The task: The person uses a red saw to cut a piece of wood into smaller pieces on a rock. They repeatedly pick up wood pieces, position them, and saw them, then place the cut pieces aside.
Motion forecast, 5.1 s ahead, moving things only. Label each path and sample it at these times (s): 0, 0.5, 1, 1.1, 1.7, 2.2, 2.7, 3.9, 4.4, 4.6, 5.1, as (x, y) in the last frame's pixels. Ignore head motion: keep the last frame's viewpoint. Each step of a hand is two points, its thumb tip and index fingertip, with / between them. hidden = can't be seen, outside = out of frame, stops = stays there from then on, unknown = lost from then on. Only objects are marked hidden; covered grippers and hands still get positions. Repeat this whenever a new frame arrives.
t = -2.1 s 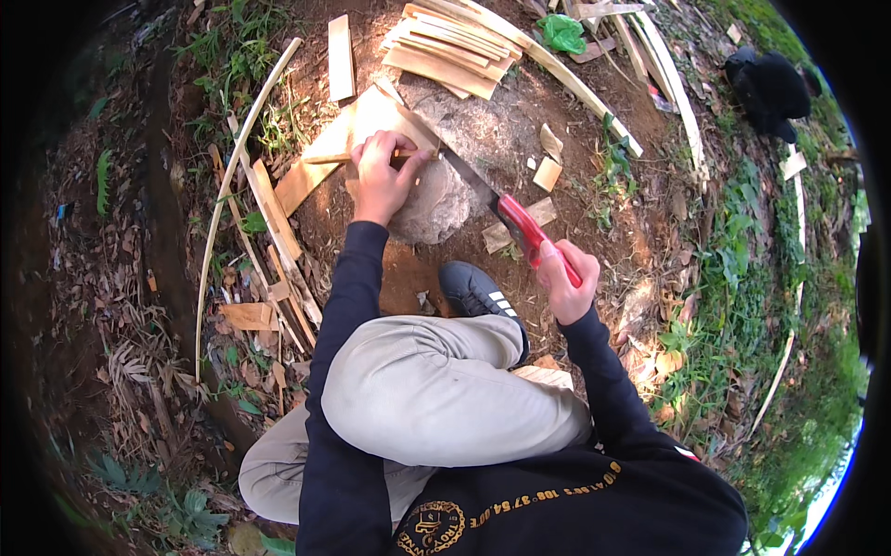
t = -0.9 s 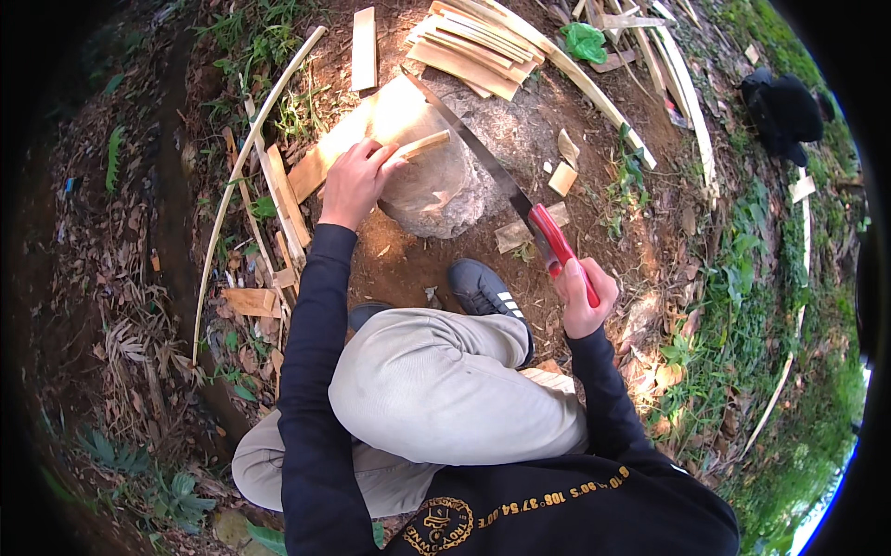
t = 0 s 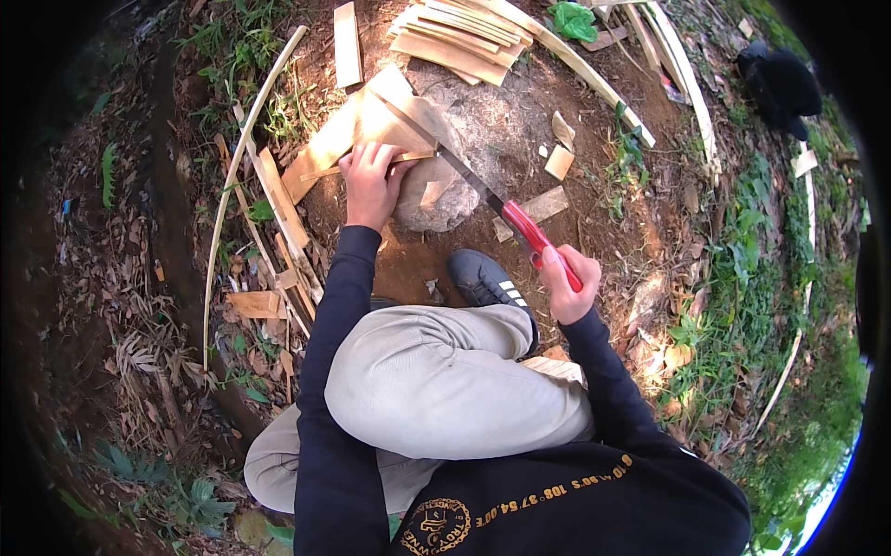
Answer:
red-handled hand saw: (483, 190) (480, 181) (486, 180) (492, 178) (492, 185) (469, 192) (452, 171) (456, 160) (546, 172) (619, 197) (652, 194)
short wooden slat: (369, 164) (366, 162) (367, 160) (370, 162) (375, 175) (384, 172) (378, 183) (378, 179) (386, 173) (370, 184) (370, 184)
left hand: (412, 158)/(400, 150) (408, 156)/(397, 148) (406, 157)/(396, 149) (406, 160)/(397, 151) (416, 188)/(407, 165) (423, 153)/(396, 138) (423, 153)/(396, 139) (418, 142)/(390, 132) (425, 147)/(398, 134) (373, 147)/(370, 131) (191, 386)/(178, 384)
right hand: (539, 247)/(540, 264) (546, 233)/(547, 258) (549, 226)/(549, 252) (554, 225)/(553, 251) (548, 235)/(553, 253) (518, 244)/(530, 256) (499, 232)/(514, 242) (510, 216)/(528, 226) (579, 241)/(587, 247) (636, 253)/(638, 262) (661, 245)/(661, 253)

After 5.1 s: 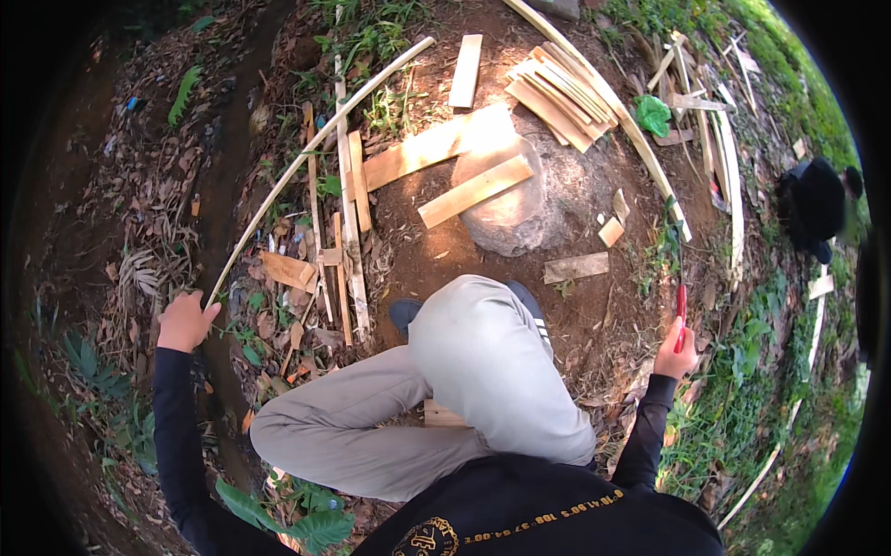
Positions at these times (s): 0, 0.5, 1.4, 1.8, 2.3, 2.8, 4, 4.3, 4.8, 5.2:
red-handled hand saw: (681, 278) (656, 289) (662, 295) (656, 300) (650, 277) stops
short wooden slat: (476, 192) (478, 184) (426, 138) (452, 175) (513, 184) (487, 159) (553, 145) (584, 141) (574, 75) (567, 75)
left hand: (215, 305)/(199, 299) (446, 212)/(427, 188) (394, 172)/(397, 199) (424, 197)/(414, 213) (469, 200)/(472, 210) (445, 185)/(461, 205) (462, 92)/(442, 94) (482, 106)/(456, 101) (478, 104)/(457, 104) (469, 91)/(468, 101)
right hand: (678, 321)/(676, 329) (622, 323)/(640, 319) (636, 326)/(644, 327) (629, 323)/(640, 325) (579, 209)/(581, 198) (557, 97)/(553, 107) (545, 153)/(558, 145) (565, 154)/(597, 144) (581, 95)/(586, 84) (571, 99)/(581, 80)

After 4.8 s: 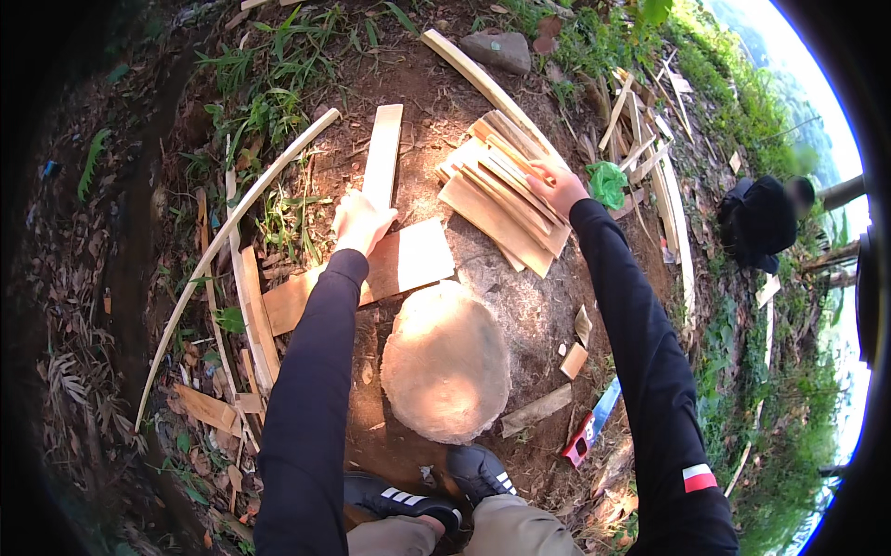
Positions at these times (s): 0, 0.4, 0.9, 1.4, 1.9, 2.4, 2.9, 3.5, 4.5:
pair of stacked wooden slats: (381, 161) (371, 161) (402, 250) (457, 328) (445, 350) (466, 331) (460, 332) (452, 338) (471, 318)
left hand: (391, 207)/(363, 207) (379, 199)/(378, 210) (405, 365)/(404, 327) (448, 408)/(399, 317) (474, 409)/(456, 324) (489, 411)/(478, 313) (479, 414)/(467, 316) (469, 409)/(442, 320) (481, 392)/(458, 320)
right hand: (527, 182)/(532, 163) (515, 190)/(526, 160) (446, 290)/(436, 251) (445, 387)/(452, 293) (442, 381)/(446, 310) (453, 375)/(460, 318) (450, 374)/(456, 317) (452, 388)/(445, 332) (455, 364)/(455, 314)

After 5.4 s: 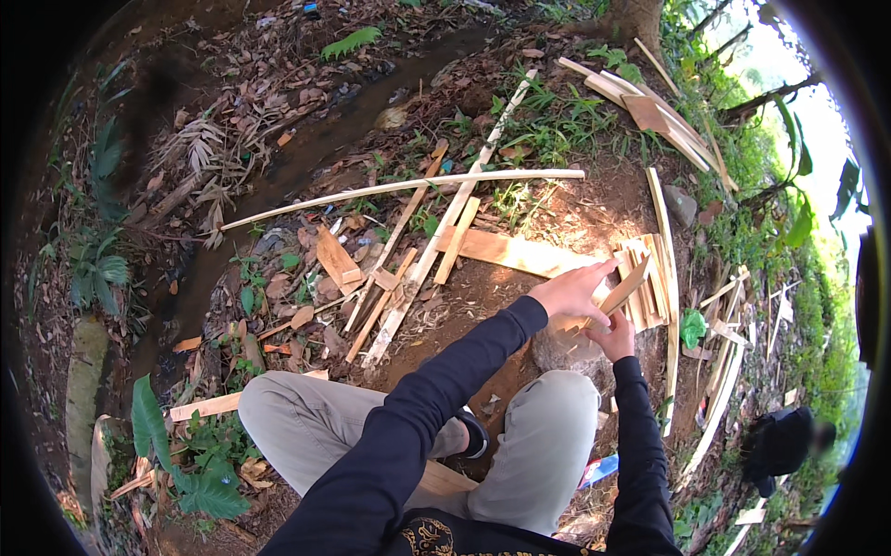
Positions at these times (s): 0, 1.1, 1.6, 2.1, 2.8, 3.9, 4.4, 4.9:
pair of stacked wooden slats: (618, 293) (620, 283) (633, 230) (632, 286) (612, 268) (637, 273) (643, 299) (609, 318)
left hand: (604, 323)/(614, 261) (632, 298)/(624, 293) (656, 233)/(648, 240) (643, 304)/(633, 298) (628, 281)/(623, 280) (672, 250)/(664, 261) (644, 294)/(632, 282) (617, 310)/(610, 302)
right hand: (587, 335)/(601, 311) (589, 313)/(615, 282) (602, 294)/(614, 265) (590, 320)/(609, 299) (581, 314)/(599, 296) (621, 331)/(610, 317) (621, 333)/(615, 318) (607, 335)/(605, 335)

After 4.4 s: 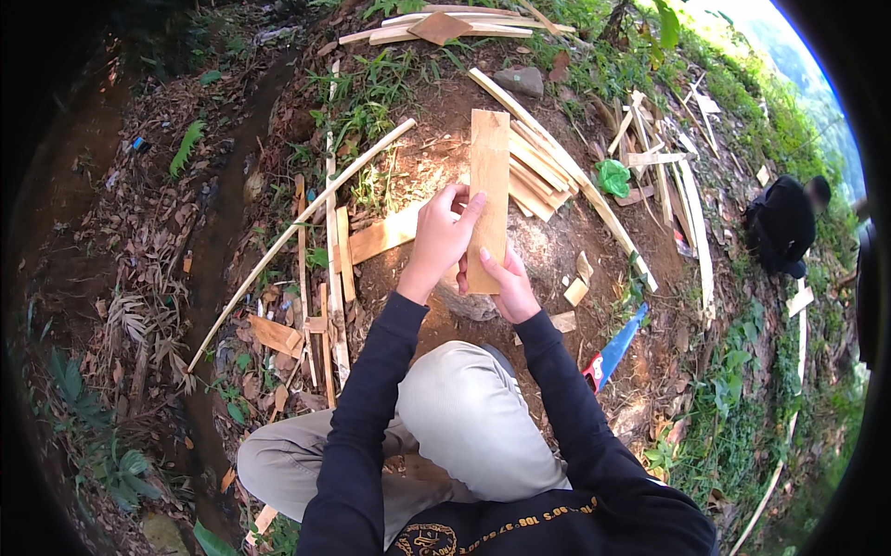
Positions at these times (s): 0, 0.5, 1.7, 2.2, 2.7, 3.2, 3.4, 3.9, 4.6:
pair of stacked wooden slats: (487, 202) (487, 236) (497, 241) (497, 247) (490, 254) (494, 253) (492, 252) (495, 251) (476, 256)
left hand: (483, 198)/(471, 194) (486, 225)/(480, 222) (484, 261)/(480, 236) (482, 268)/(477, 235) (436, 283)/(428, 249) (441, 279)/(424, 268) (444, 281)/(434, 274) (453, 282)/(438, 274) (460, 297)/(443, 277)
right hand: (484, 249)/(474, 237) (494, 253)/(497, 253) (505, 247)/(504, 254) (521, 245)/(518, 249) (525, 250)/(521, 253) (531, 248)/(528, 252) (533, 246)/(529, 251) (536, 244)/(531, 254) (458, 284)/(434, 250)

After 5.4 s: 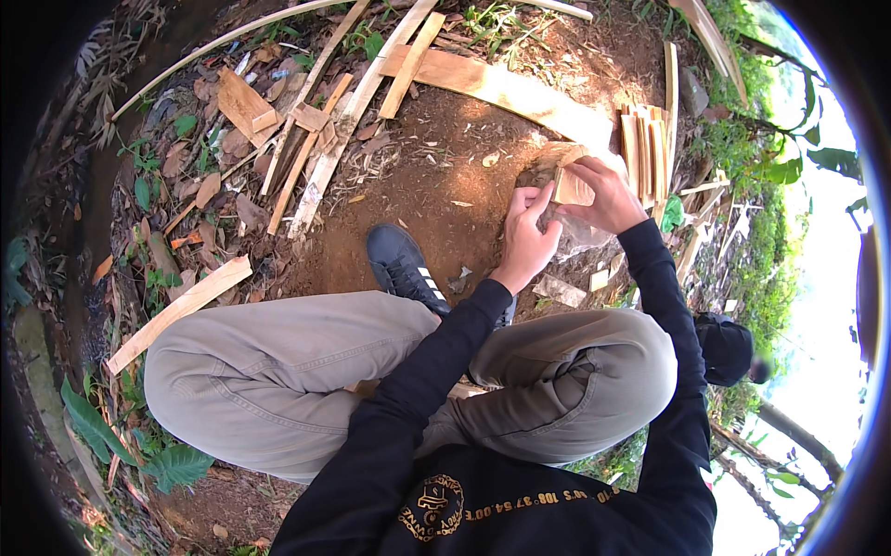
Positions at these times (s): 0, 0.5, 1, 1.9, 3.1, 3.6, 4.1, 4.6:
pair of stacked wooden slats: (581, 193) (579, 192) (611, 211) (661, 209) (666, 211) (665, 209) stops
left hand: (552, 221)/(552, 183) (557, 222)/(552, 184) (617, 221)/(609, 202) (583, 198)/(576, 181) (614, 218)/(620, 189) stops
right hand: (564, 209)/(570, 165) (565, 207)/(570, 165) (606, 231)/(626, 188) (635, 204)/(634, 198) (680, 211)/(678, 210) (709, 250)/(705, 192) (700, 239)/(708, 203) (698, 238)/(702, 197)

